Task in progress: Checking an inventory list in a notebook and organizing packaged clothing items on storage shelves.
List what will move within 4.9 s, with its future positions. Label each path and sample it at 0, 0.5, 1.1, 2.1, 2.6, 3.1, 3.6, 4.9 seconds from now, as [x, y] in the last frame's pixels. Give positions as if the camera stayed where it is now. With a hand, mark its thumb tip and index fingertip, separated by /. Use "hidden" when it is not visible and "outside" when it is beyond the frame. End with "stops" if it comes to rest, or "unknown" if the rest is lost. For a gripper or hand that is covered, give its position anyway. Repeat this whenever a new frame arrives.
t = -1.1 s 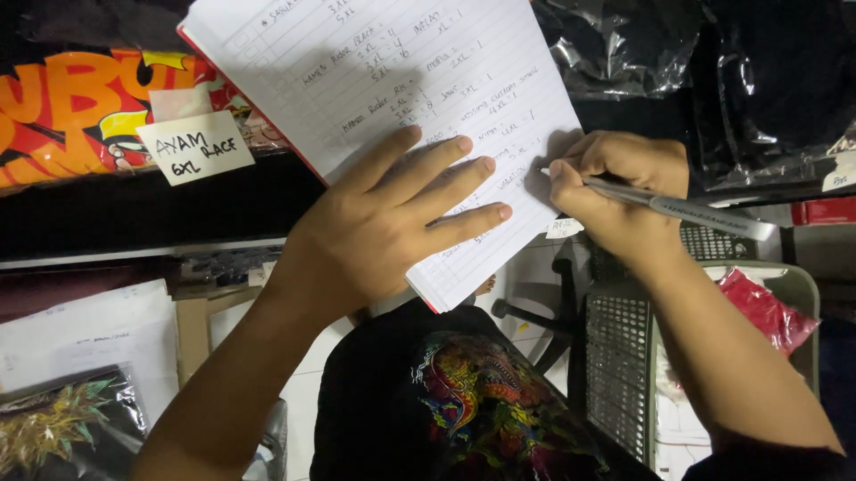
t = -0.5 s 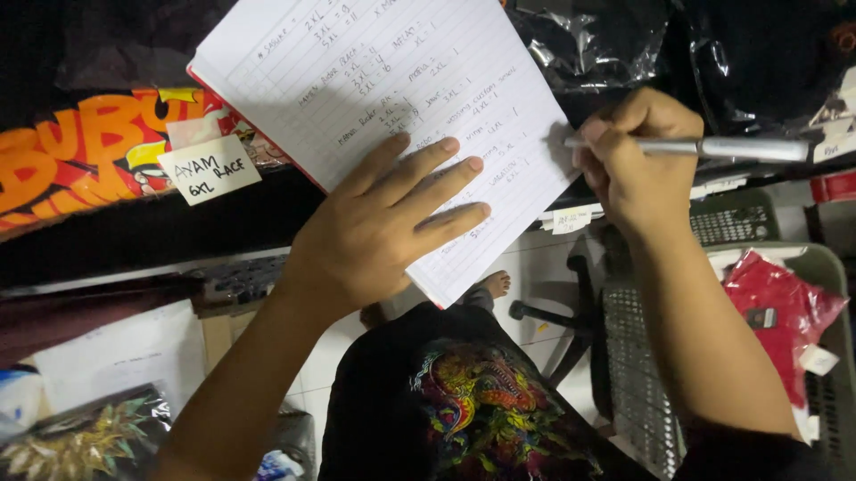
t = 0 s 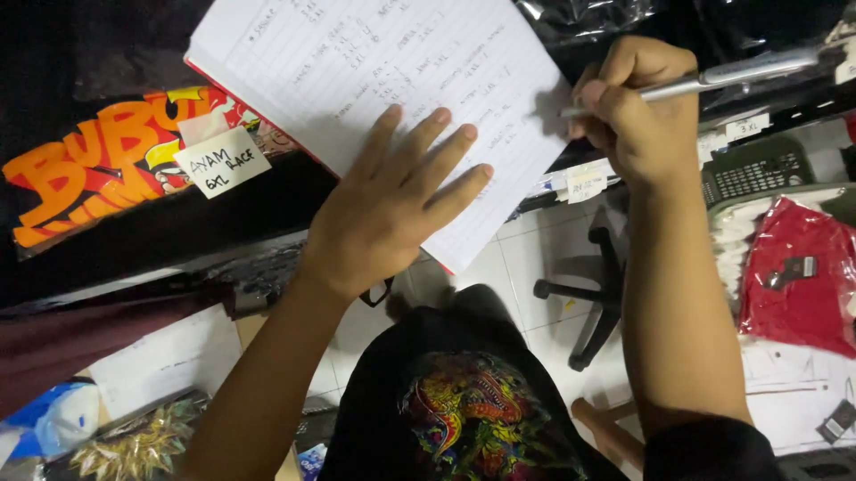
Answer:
open lined notebook with red cover: [395, 91] [242, 102] [183, 69] [184, 69] [184, 66] [187, 65] [184, 60] [184, 69]
silver pen: [693, 84] [696, 107] [603, 102] [631, 289] [614, 291] [627, 232] [616, 199] outside
bagged black shirt with green, yellow and red print: [588, 13] [588, 13] [588, 13] [588, 13] [588, 13] [588, 13] [588, 2] [515, 103]
bagged plain black shirt with tags: [769, 20] [769, 20] [769, 20] [769, 20] [769, 20] [769, 20] [769, 20] outside
left hand: [425, 181]/[482, 170] [360, 165]/[377, 153] [250, 213]/[311, 139] [248, 225]/[314, 143] [279, 215]/[314, 138] [247, 233]/[314, 132] [249, 226]/[313, 129] [280, 208]/[314, 136]
right hand: [585, 88]/[613, 108] [628, 35]/[670, 24] [559, 67]/[595, 51] [615, 205]/[623, 252] [584, 234]/[600, 259] [637, 179]/[627, 190] [578, 190]/[602, 217] outside

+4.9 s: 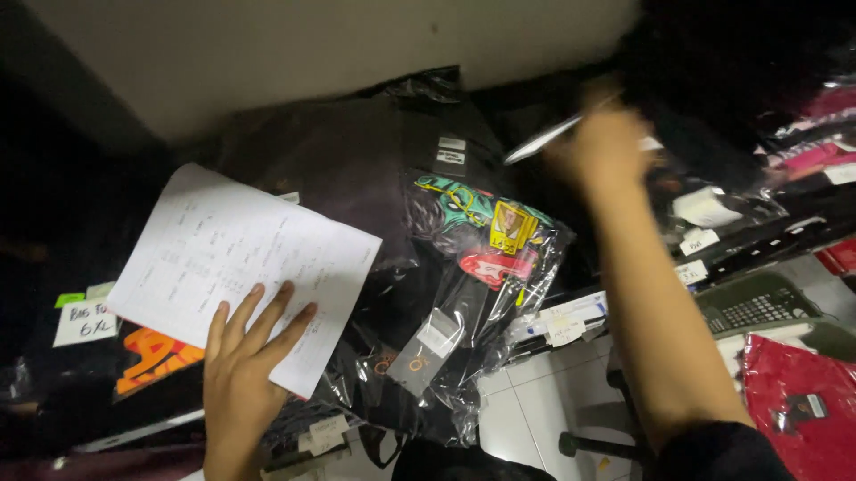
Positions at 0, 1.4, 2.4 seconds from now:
silver pen: [555, 132] [651, 219] [614, 252]
bagged plain black shirt with tags: [662, 160] [634, 150] [614, 140]
left hand: [286, 354]/[313, 307] [282, 373]/[309, 306] [281, 369]/[306, 312]
right hand: [554, 153]/[594, 138] [619, 214]/[652, 152] [582, 217]/[623, 222]

